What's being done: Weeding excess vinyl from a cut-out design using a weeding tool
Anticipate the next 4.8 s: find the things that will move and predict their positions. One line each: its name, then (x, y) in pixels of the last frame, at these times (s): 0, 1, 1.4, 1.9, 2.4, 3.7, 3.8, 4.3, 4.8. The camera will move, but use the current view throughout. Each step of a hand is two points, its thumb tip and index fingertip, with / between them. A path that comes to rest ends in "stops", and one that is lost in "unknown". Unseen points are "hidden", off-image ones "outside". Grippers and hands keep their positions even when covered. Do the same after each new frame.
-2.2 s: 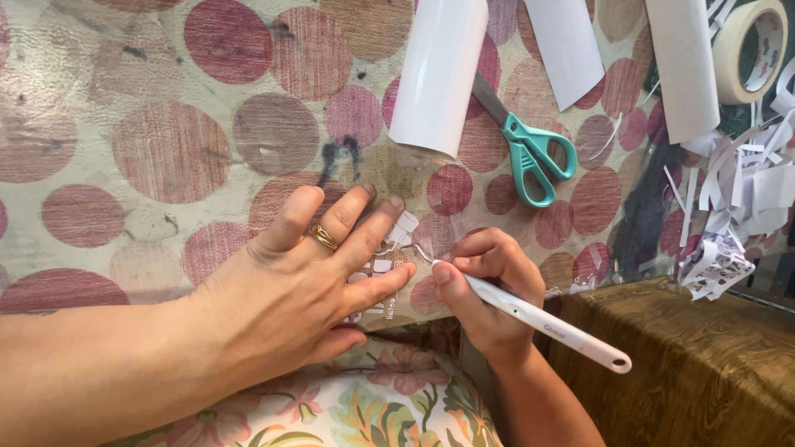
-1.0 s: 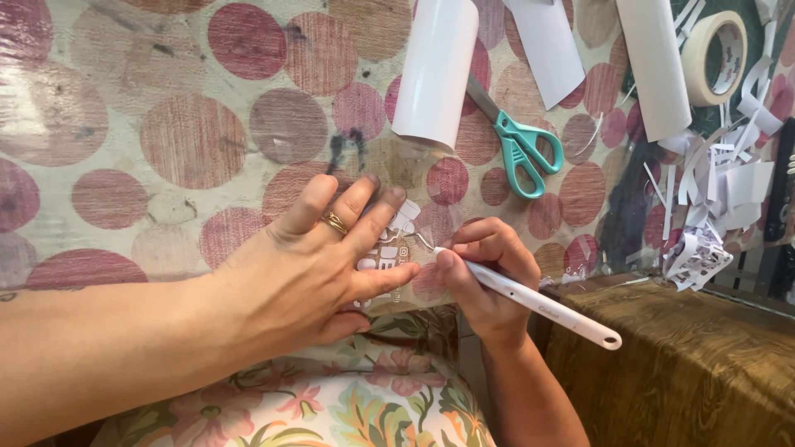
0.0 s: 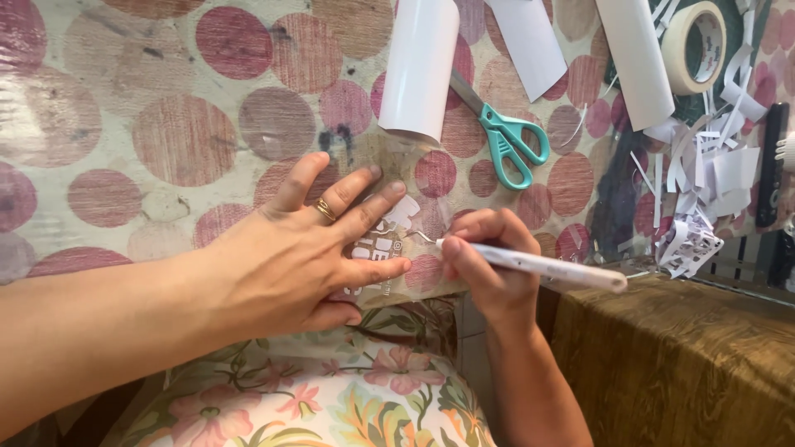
white weeding tool: (528, 262) (571, 303) (444, 315) (456, 313) (480, 322) (579, 380) (574, 377) (545, 342) (522, 320)
clear sheet with white vinyl design: (383, 240) (383, 240) (383, 240) (391, 239) stops
left hand: (360, 322)/(409, 263) (360, 322)/(409, 265) (354, 320)/(405, 269) (345, 332)/(421, 253) (343, 228)/(347, 242) (302, 355)/(294, 375) (316, 360)/(312, 370) (353, 322)/(387, 303) (351, 334)/(395, 298)
right hand: (451, 243)/(469, 248) (497, 266)/(509, 272) (428, 257)/(418, 241) (433, 247)/(432, 236) (448, 250)/(455, 250) (533, 348)/(540, 336) (532, 345)/(536, 334) (471, 298)/(489, 298) (442, 275)/(464, 285)

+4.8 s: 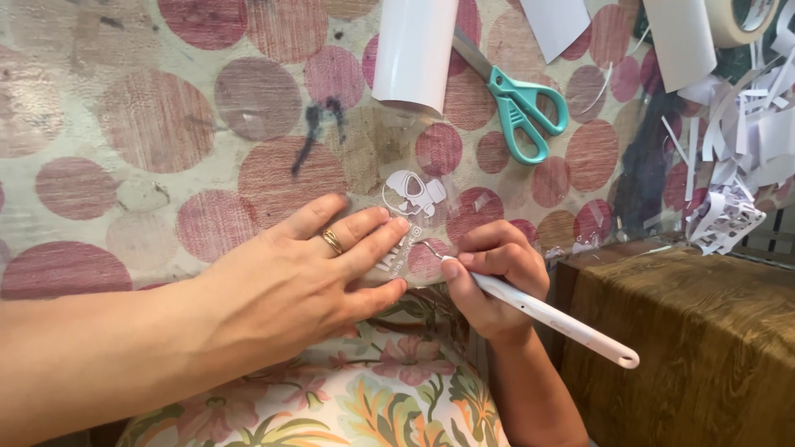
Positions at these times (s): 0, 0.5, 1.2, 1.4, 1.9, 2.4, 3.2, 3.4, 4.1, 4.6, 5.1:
white weeding tool: (537, 309) (538, 311) (532, 314) (535, 311) (534, 312) (563, 301) (547, 299) (550, 315) (566, 308) (569, 312) (563, 339)
clear sheet with white vinyl design: (399, 223) (399, 223) (399, 223) (399, 223) (399, 223) (399, 223) (393, 206) (387, 195) (399, 198) stops
left hand: (353, 324)/(399, 286) (350, 318)/(397, 287) (352, 315)/(398, 286) (349, 321)/(397, 286) (350, 316)/(396, 289) (342, 324)/(391, 289) (368, 286)/(338, 287) (354, 259)/(352, 255) (346, 265)/(360, 259) (354, 251)/(373, 247) (376, 249)/(363, 251)
right hand: (448, 261)/(473, 272) (447, 262)/(472, 272) (445, 265)/(469, 275) (449, 265)/(472, 274) (447, 264)/(470, 274) (476, 274)/(497, 283) (466, 255)/(483, 258) (478, 264)/(491, 262) (490, 252)/(506, 255) (502, 261)/(513, 263) (493, 291)/(505, 293)

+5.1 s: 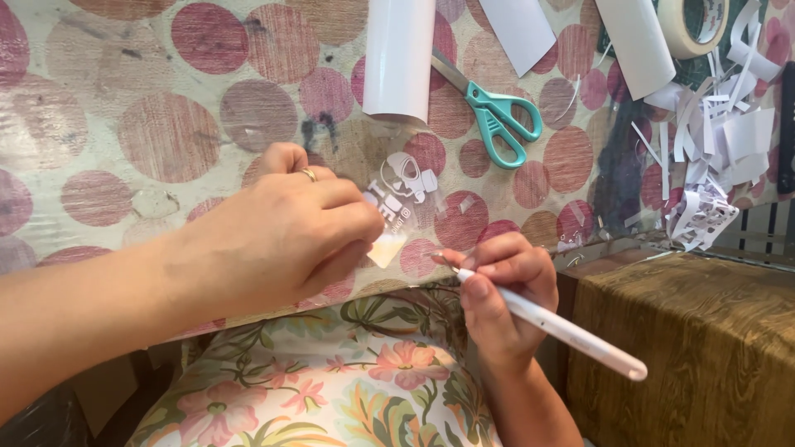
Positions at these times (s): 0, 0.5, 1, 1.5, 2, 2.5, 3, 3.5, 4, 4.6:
white weeding tool: (544, 319) (525, 375) (531, 314) (503, 297) (498, 300) (504, 298) (499, 300) (499, 300) (515, 290) (522, 288)
left hand: (370, 244)/(358, 247) (395, 318)/(387, 320) (342, 339)/(331, 346) (326, 341)/(386, 282) (332, 299)/(387, 264) (340, 304)/(387, 262) (341, 311)/(388, 264) (342, 316)/(389, 263) (341, 316)/(388, 267) (374, 255)/(388, 238)
right hand: (478, 279)/(490, 281) (452, 349)/(466, 344) (464, 271)/(480, 271) (420, 258)/(448, 267) (416, 260)/(444, 268) (418, 261)/(448, 270) (416, 263)/(444, 270) (417, 261)/(446, 269) (433, 257)/(461, 266) (447, 258)/(464, 263)

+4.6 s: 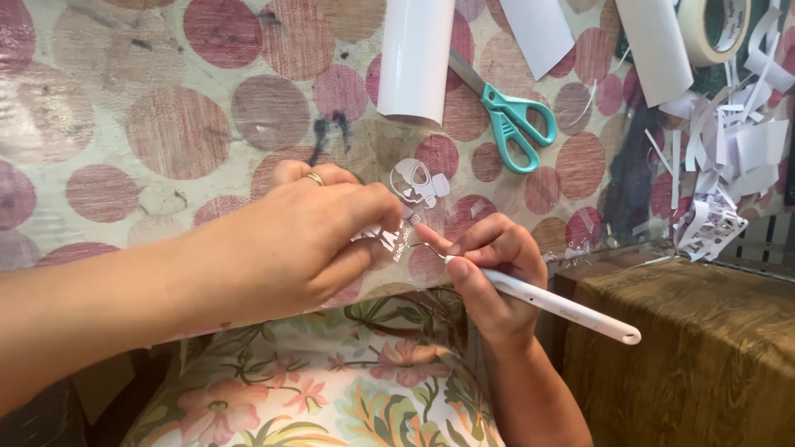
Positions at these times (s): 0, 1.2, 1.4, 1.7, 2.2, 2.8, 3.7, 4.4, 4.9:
white weeding tool: (534, 296) (545, 306) (545, 308) (546, 309) (543, 316) (531, 330) (446, 294) (451, 299) (529, 309)
clear sheet with white vinyl design: (400, 211) (386, 194) (383, 191) (382, 197) (380, 200) (375, 198) (387, 200) stops
left hand: (384, 257)/(398, 239) (347, 237)/(374, 223) (345, 226)/(355, 224) (366, 244)/(353, 232) (370, 242)/(357, 236) (401, 283)/(392, 281) (367, 319)/(372, 305) (348, 281)/(363, 254) (343, 281)/(363, 257)
right hand: (458, 262)/(475, 267) (479, 268)/(495, 268) (478, 268)/(495, 270) (476, 270)/(493, 271) (472, 279)/(486, 281) (462, 299)/(479, 293) (409, 219)/(407, 216) (407, 228)/(401, 220) (457, 255)/(480, 245)

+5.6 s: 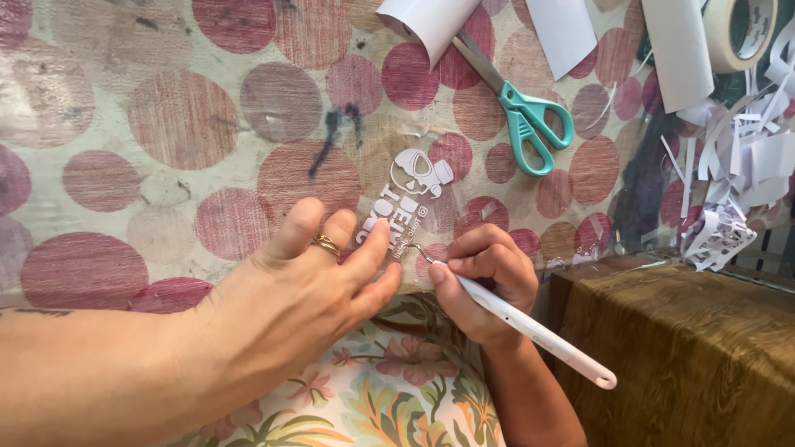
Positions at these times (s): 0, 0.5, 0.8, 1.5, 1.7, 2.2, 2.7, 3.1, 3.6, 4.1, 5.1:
white weeding tool: (517, 319) (513, 319) (516, 317) (514, 317) (521, 317) (520, 318) (518, 316) (519, 316) (517, 316) (512, 320) (529, 368)
left hand: (341, 299)/(390, 272) (334, 300)/(393, 273) (329, 299)/(393, 273) (332, 299)/(393, 272) (334, 301)/(392, 273) (334, 301)/(393, 274) (334, 300)/(394, 273) (332, 303)/(397, 273) (331, 302)/(396, 273) (330, 301)/(396, 272) (322, 295)/(394, 267)
right hand: (434, 268)/(463, 280) (430, 268)/(458, 279) (432, 269)/(465, 281) (432, 268)/(461, 278) (434, 269)/(463, 279) (432, 271)/(462, 278) (433, 269)/(461, 278) (433, 268)/(462, 277) (434, 269)/(463, 278) (428, 269)/(459, 279) (465, 293)/(485, 308)

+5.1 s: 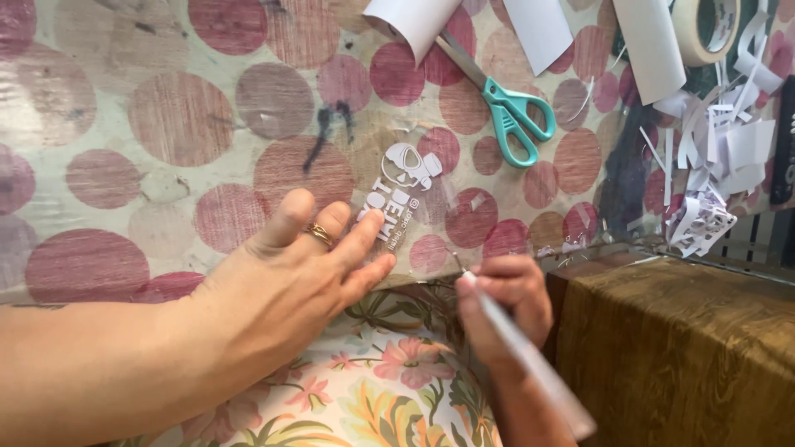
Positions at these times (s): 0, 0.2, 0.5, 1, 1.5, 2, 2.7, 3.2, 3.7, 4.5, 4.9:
white weeding tool: (522, 348) (481, 370) (541, 321) (515, 307) (508, 303) (505, 303) (533, 316) (473, 363) (543, 327) (455, 311) (461, 309)
clear sheet with white vinyl design: (393, 201) (393, 201) (393, 201) (393, 201) (393, 201) (393, 201) (393, 201) (393, 201) (398, 202) (417, 209) (416, 205)
left hand: (319, 286)/(388, 257) (328, 287)/(387, 258) (321, 291)/(388, 256) (322, 292)/(389, 257) (322, 292)/(389, 256) (323, 288)/(390, 256) (322, 288)/(389, 254) (320, 290)/(388, 254) (320, 284)/(385, 265) (312, 281)/(377, 265) (279, 295)/(344, 283)
right hand: (458, 279)/(478, 292) (437, 305)/(453, 318) (467, 283)/(484, 295) (438, 258)/(462, 271) (426, 255)/(456, 267) (422, 257)/(452, 268) (453, 280)/(475, 292) (437, 301)/(449, 319) (483, 290)/(501, 291) (438, 239)/(443, 230) (432, 240)/(449, 238)

